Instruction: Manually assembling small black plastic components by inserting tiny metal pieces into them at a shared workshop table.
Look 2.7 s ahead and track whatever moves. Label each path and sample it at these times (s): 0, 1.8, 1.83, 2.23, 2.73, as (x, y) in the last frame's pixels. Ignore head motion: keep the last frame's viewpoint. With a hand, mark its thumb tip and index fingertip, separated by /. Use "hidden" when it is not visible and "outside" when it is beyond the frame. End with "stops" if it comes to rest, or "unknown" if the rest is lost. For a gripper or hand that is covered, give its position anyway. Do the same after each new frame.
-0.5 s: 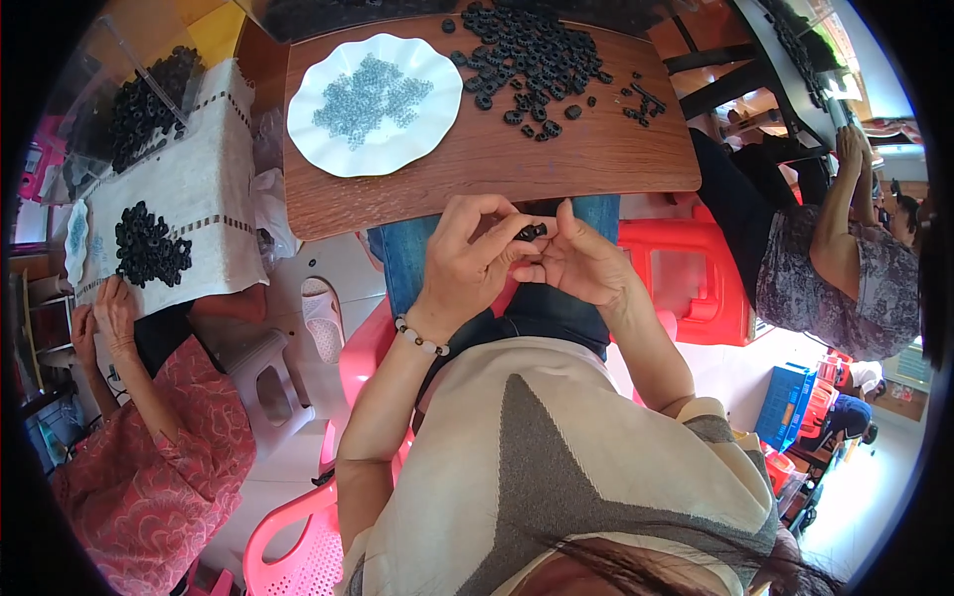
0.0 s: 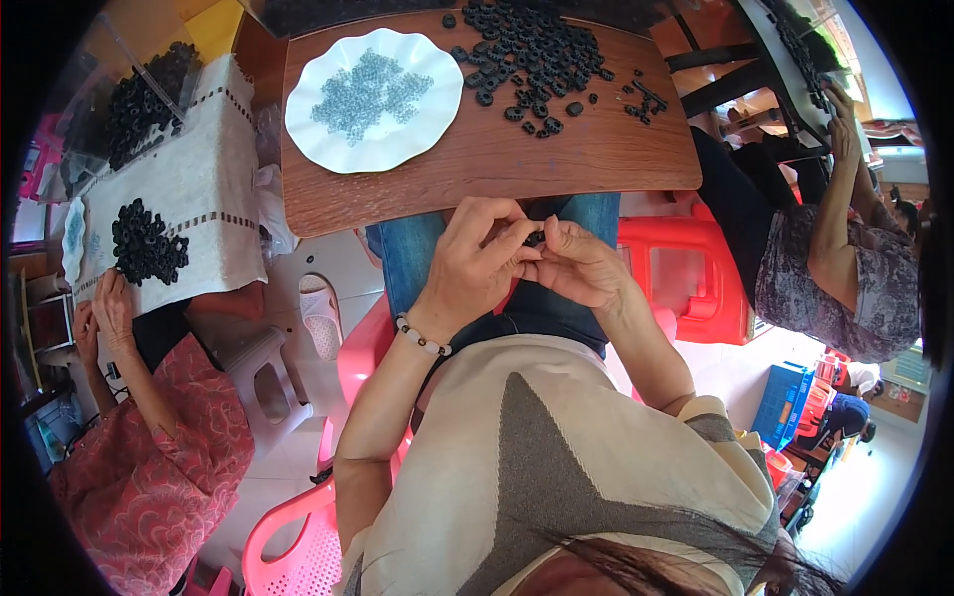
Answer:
small black plastic housing: (531, 240) (500, 206) (501, 209) (509, 213) (498, 215)
small black plastic cap: (540, 235) (548, 196) (547, 197) (527, 203) (511, 210)
left hand: (526, 249)/(535, 224) (504, 217)/(512, 198) (504, 218)/(513, 200) (516, 230)/(517, 199) (505, 229)/(505, 200)
right hand: (557, 214)/(515, 232) (563, 198)/(546, 183) (561, 199)/(544, 183) (536, 208)/(526, 191) (528, 211)/(515, 196)

